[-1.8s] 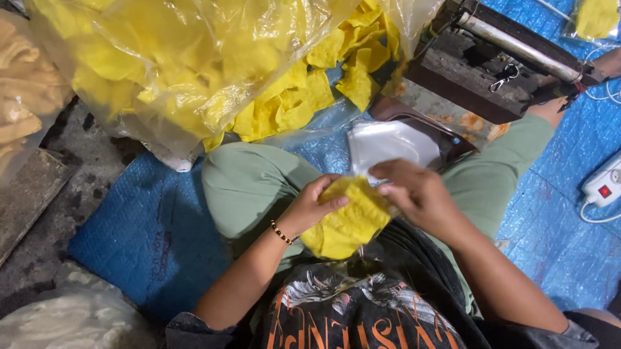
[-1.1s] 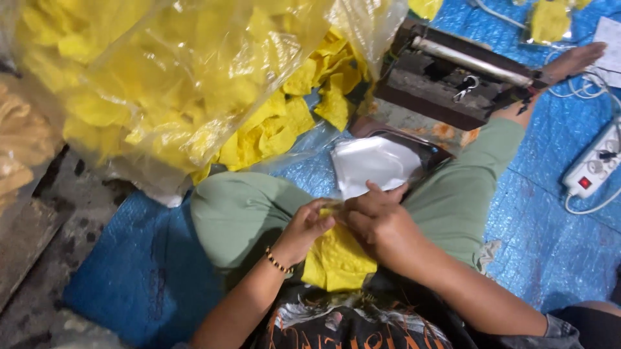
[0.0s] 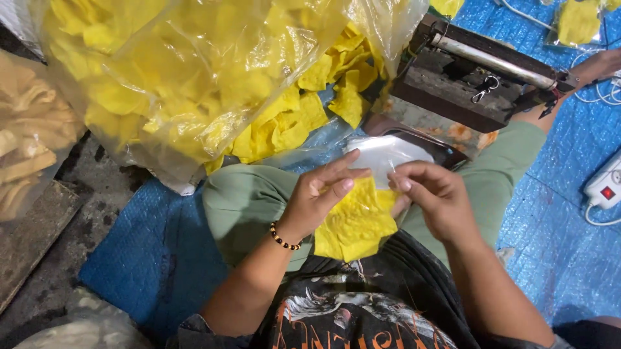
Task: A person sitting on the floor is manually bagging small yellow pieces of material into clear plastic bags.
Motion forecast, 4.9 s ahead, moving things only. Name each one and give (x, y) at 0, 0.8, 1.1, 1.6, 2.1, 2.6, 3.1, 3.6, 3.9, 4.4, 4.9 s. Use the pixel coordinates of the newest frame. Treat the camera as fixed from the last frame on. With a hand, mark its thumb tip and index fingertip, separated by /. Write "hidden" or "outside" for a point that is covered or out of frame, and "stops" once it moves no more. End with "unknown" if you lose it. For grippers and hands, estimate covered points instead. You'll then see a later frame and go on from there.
clear bag filled with yellow pieces: (356, 219) (384, 193) (411, 184) (461, 119) (459, 114) (454, 128) (413, 199) (394, 215) (394, 213) hidden hidden
small clear plastic bag: hidden hidden hidden hidden hidden hidden hidden hidden hidden (382, 170) (400, 167)
left hand: (349, 182)/(357, 154) (343, 169)/(349, 159) (383, 165)/(392, 158) (450, 66)/(451, 68) (447, 58)/(447, 62) (446, 96)/(445, 99) (384, 168)/(389, 162) (380, 200)/(377, 177) (372, 193)/(370, 157) (358, 189)/(358, 163) (362, 176)/(383, 155)
right hand: (403, 184)/(397, 172) (443, 195)/(450, 195) (456, 193)/(460, 189) (530, 94)/(527, 95) (530, 89)/(524, 89) (516, 113)/(524, 101) (469, 189)/(460, 191) (392, 238)/(410, 210) (405, 226)/(408, 206) (464, 156)/(464, 129) (472, 166)/(477, 138)

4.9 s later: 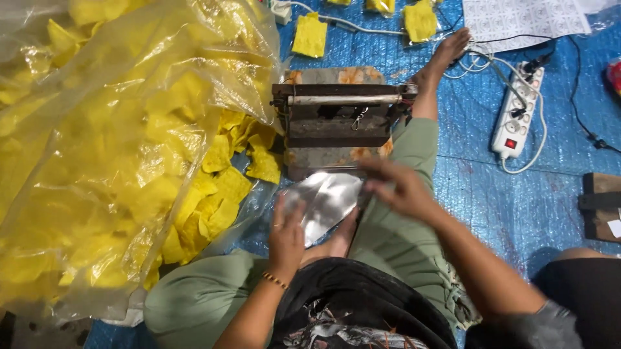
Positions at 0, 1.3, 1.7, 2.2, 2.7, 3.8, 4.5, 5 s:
small clear plastic bag: (323, 204) (318, 243) (251, 267) (228, 292) (230, 269) (334, 261) (284, 302) (214, 275)
small yellow square piece: hidden hidden hidden (227, 183) (249, 171) (338, 244) (283, 302) (215, 281)
left hand: (296, 226)/(302, 201) (286, 262)/(284, 252) (214, 267)/(214, 254) (194, 298)/(192, 284) (207, 271)/(210, 258) (326, 252)/(330, 226) (263, 319)/(266, 286) (207, 293)/(205, 261)
right hand: (369, 182)/(360, 159) (367, 206)/(365, 209) (318, 210)/(315, 210) (233, 172)/(237, 171) (276, 184)/(276, 176) (355, 277)/(349, 239) (249, 181)/(248, 176) (246, 160)/(247, 157)

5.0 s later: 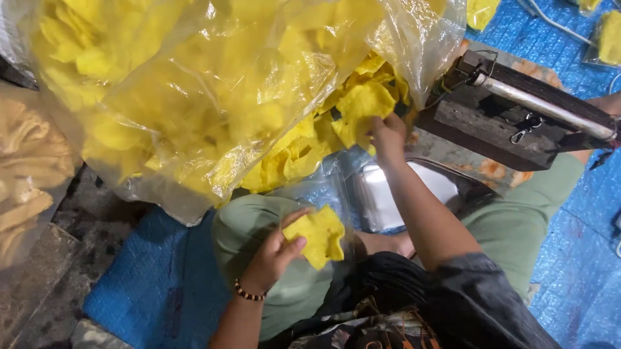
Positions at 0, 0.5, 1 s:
small clear plastic bag: (318, 231) (361, 236) (383, 274)
small yellow square piece: (316, 236) (361, 249) (381, 283)
large yellow rectangular piece: (363, 112) (418, 169) (439, 216)
left hand: (305, 244)/(311, 210) (353, 248)/(357, 217) (376, 281)/(380, 241)
right hand: (374, 118)/(373, 114) (439, 188)/(443, 162) (479, 209)/(479, 184)

